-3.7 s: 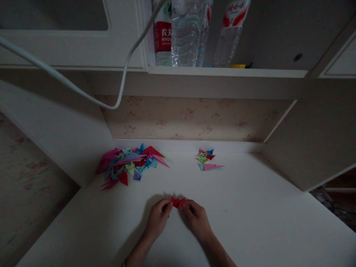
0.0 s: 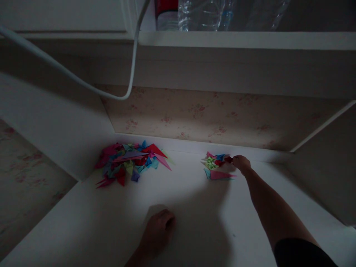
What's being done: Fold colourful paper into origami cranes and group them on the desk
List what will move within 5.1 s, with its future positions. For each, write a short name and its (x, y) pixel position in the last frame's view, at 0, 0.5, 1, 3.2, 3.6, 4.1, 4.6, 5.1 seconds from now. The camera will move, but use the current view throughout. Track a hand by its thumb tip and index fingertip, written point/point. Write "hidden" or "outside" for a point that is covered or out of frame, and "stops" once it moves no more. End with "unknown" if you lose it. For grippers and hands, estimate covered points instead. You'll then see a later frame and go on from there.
lavender folded paper triangle: (130, 155) (130, 155) (130, 155) hidden (180, 216) (184, 226) stops
right hand: (231, 159)/(233, 159) (229, 155)/(231, 153) (236, 164)/(238, 161) (205, 238)/(201, 242) (191, 233)/(188, 222) (193, 231)/(190, 245) (196, 231)/(194, 244) (197, 230)/(194, 243)

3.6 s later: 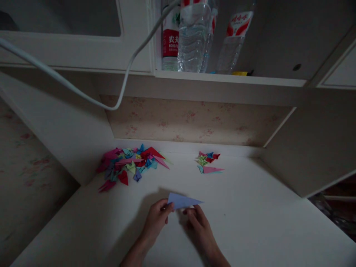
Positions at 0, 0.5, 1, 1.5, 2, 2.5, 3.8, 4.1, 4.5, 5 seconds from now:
lavender folded paper triangle: (181, 201) (185, 209) (186, 209) (186, 210) (187, 209) (187, 210) (186, 210) (186, 210) (187, 210) (210, 203)
left hand: (174, 203)/(175, 207) (172, 207)/(174, 218) (171, 206)/(173, 215) (173, 210)/(174, 219) (173, 209)/(174, 217) (173, 209)/(174, 217) (173, 209)/(174, 218) (173, 209)/(174, 218) (174, 210)/(175, 217) (198, 203)/(198, 206)
right hand: (191, 211)/(187, 206) (192, 211)/(191, 223) (195, 210)/(194, 222) (195, 210)/(193, 221) (195, 210)/(194, 221) (195, 210)/(194, 222) (194, 210)/(194, 223) (194, 210)/(193, 222) (195, 210)/(194, 222) (220, 205)/(218, 211)

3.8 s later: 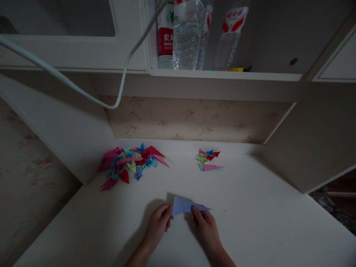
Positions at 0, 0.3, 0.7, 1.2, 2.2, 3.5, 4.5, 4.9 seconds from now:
lavender folded paper triangle: (186, 206) (186, 206) (187, 206) (209, 199) (215, 167) stops
left hand: (173, 206)/(173, 215) (173, 206)/(174, 215) (174, 207)/(174, 213) (197, 199)/(198, 203) (211, 169)/(207, 166) (173, 206)/(171, 216) (174, 208)/(175, 216) (171, 206)/(172, 215)
right hand: (194, 207)/(193, 219) (194, 206)/(193, 218) (194, 207)/(193, 218) (219, 201)/(217, 207) (222, 205)/(219, 213) (216, 211)/(215, 214) (200, 203)/(198, 208) (164, 175)/(163, 171)

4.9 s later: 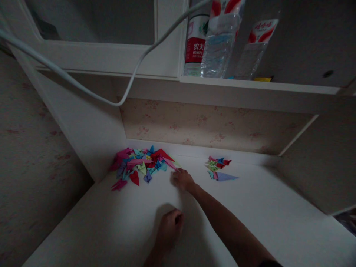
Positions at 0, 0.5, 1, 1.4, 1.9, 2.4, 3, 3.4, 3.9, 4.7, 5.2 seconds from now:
pink folded paper triangle: (170, 164) (173, 165) (187, 189) (184, 211) (183, 211) (184, 211) (186, 214) stops
left hand: (183, 214)/(184, 224) (182, 214)/(183, 223) (178, 203)/(178, 204) (181, 209)/(178, 219) (181, 210)/(178, 220) (181, 209)/(179, 214) (178, 207)/(176, 202) (179, 208)/(176, 202) (180, 211)/(177, 203) (181, 211)/(179, 205) (180, 210)/(180, 209)
right hand: (174, 179)/(173, 176) (177, 174)/(177, 174) (198, 201)/(195, 194) (197, 225)/(193, 224) (197, 223)/(193, 224) (198, 223)/(193, 222) (204, 223)/(199, 211) (204, 222)/(201, 213) (199, 227)/(197, 214) (201, 222)/(197, 217) (205, 219)/(201, 217)

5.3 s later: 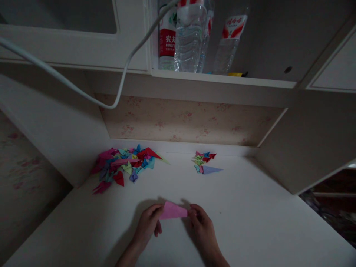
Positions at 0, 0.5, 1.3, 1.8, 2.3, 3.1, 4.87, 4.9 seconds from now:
pink folded paper triangle: (173, 211) (176, 209) (176, 208) (176, 207) (175, 208) (208, 181) (211, 172) (211, 172)
left hand: (165, 207)/(166, 207) (162, 208)/(164, 207) (163, 209)/(166, 208) (163, 205)/(166, 209) (169, 213)/(170, 214) (168, 210)/(167, 207) (166, 206)/(166, 211) (166, 206)/(166, 211)
right hand: (190, 210)/(189, 207) (193, 208)/(193, 205) (195, 207)/(192, 205) (194, 206)/(192, 205) (191, 208)/(190, 207) (216, 181)/(216, 184) (215, 172)/(211, 169) (215, 173)/(210, 169)

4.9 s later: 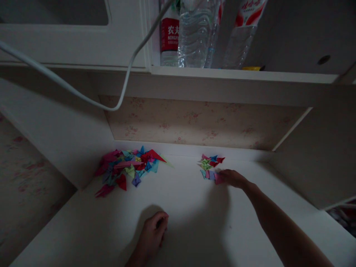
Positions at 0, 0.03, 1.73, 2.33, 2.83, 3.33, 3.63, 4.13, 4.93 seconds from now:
right hand: (224, 179)/(219, 175) (223, 179)/(218, 175) (220, 175)/(218, 175) (217, 175)/(213, 175) (222, 172)/(220, 170) (209, 213)/(205, 211) (216, 192)/(214, 188) (216, 190)/(214, 186) (168, 238)/(164, 243)

